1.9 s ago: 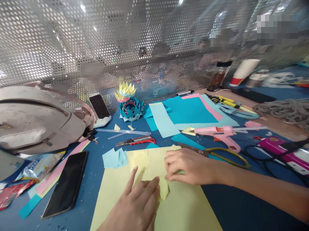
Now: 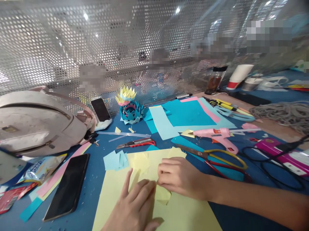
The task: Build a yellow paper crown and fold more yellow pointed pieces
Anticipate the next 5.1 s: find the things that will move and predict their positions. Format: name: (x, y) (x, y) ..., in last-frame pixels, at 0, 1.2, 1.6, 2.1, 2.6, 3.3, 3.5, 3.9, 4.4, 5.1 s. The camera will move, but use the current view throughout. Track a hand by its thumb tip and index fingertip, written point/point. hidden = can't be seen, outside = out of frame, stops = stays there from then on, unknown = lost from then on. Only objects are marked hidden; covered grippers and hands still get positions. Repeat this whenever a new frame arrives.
left hand: (164, 221)/(157, 189) (161, 218)/(163, 195) (160, 212)/(161, 194) (156, 209)/(159, 191) (157, 214)/(162, 194) (161, 219)/(160, 204) (165, 224)/(163, 202) outside/(166, 201) (166, 230)/(167, 201) outside/(167, 197)
right hand: (158, 183)/(163, 184) (162, 188)/(166, 186) (166, 184)/(164, 184) (162, 190)/(166, 191) (160, 183)/(158, 186) (164, 196)/(163, 194) (165, 195)/(165, 195) (163, 193)/(167, 194) (162, 191)/(165, 188) (161, 188)/(164, 186)

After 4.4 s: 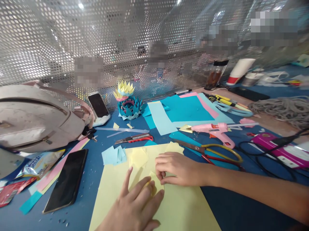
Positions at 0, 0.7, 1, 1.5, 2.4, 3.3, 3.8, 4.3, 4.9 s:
left hand: (162, 220)/(163, 192) outside/(164, 189) outside/(165, 189) (162, 222)/(162, 193) (166, 228)/(164, 189) (163, 223)/(163, 191) (163, 222)/(162, 190) (163, 223)/(163, 189) (162, 218)/(164, 189)
right hand: (159, 183)/(163, 181) (159, 181)/(161, 179) (161, 184)/(163, 187) (160, 183)/(162, 183) (159, 186)/(161, 184) (159, 180)/(155, 180) (161, 180)/(163, 182) (158, 180)/(160, 183) (159, 181)/(158, 183)

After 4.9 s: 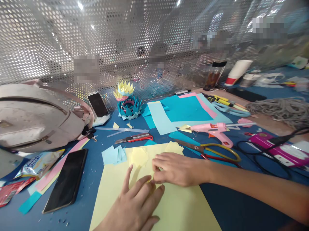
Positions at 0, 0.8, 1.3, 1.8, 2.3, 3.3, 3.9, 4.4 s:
left hand: (163, 216)/(164, 187) (163, 214)/(164, 186) (163, 218)/(164, 188) (156, 197)/(160, 196) (151, 193)/(156, 195) (159, 204)/(158, 183) (159, 203)/(157, 184) (158, 202)/(157, 184)
right hand: (159, 180)/(159, 182) (166, 190)/(163, 186) (164, 182)/(163, 180) (163, 186)/(164, 180) (158, 193)/(161, 185) (158, 169)/(159, 172) stops

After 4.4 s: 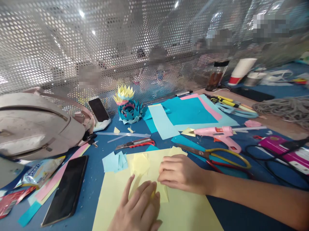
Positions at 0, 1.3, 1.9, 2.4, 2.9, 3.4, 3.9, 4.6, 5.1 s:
left hand: (161, 217)/(160, 195) (158, 221)/(159, 196) (154, 218)/(159, 197) (154, 217)/(159, 196) (156, 218)/(159, 197) (152, 216)/(154, 207) (153, 208)/(156, 194) (149, 204)/(158, 194) (149, 203)/(156, 193)
right hand: (160, 181)/(162, 182) (161, 181)/(166, 181) (158, 182)/(162, 185) (166, 186)/(176, 188) (163, 191)/(165, 187) (161, 193)/(164, 187) (162, 191)/(163, 188) (163, 180)/(160, 178) (159, 185)/(160, 176)

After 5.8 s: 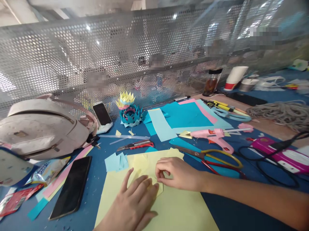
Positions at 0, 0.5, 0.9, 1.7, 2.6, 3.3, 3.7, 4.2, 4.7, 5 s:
left hand: (156, 208)/(158, 186) (154, 207)/(157, 186) (154, 206)/(157, 186) (152, 207)/(160, 193) (170, 228)/(164, 189) (169, 227)/(165, 190) (164, 220)/(163, 189) (164, 217)/(163, 190) (166, 220)/(164, 189) (166, 218)/(163, 188)

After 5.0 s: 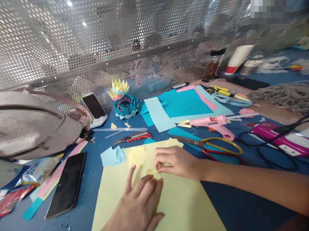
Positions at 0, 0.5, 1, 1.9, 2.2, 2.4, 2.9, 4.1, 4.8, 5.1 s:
small folded yellow paper piece: (154, 175) (154, 175) (155, 177) (153, 176) (153, 176) (153, 175) (152, 174) (154, 183) (155, 179) (152, 178)
left hand: (166, 210)/(163, 181) (165, 211)/(163, 180) (162, 207)/(165, 184) (157, 204)/(162, 186) (156, 201)/(162, 185) (155, 201)/(161, 185) (161, 205)/(162, 183) (146, 172)/(151, 178) (166, 219)/(161, 187) (165, 217)/(160, 186)
right hand: (156, 173)/(157, 171) (164, 179)/(159, 176) (159, 172)/(156, 172) (159, 177)/(158, 179) (158, 177)/(158, 178) (158, 177)/(160, 179) (157, 177)/(158, 174) (157, 181)/(157, 178) (160, 176)/(161, 175) (156, 172)/(159, 175)

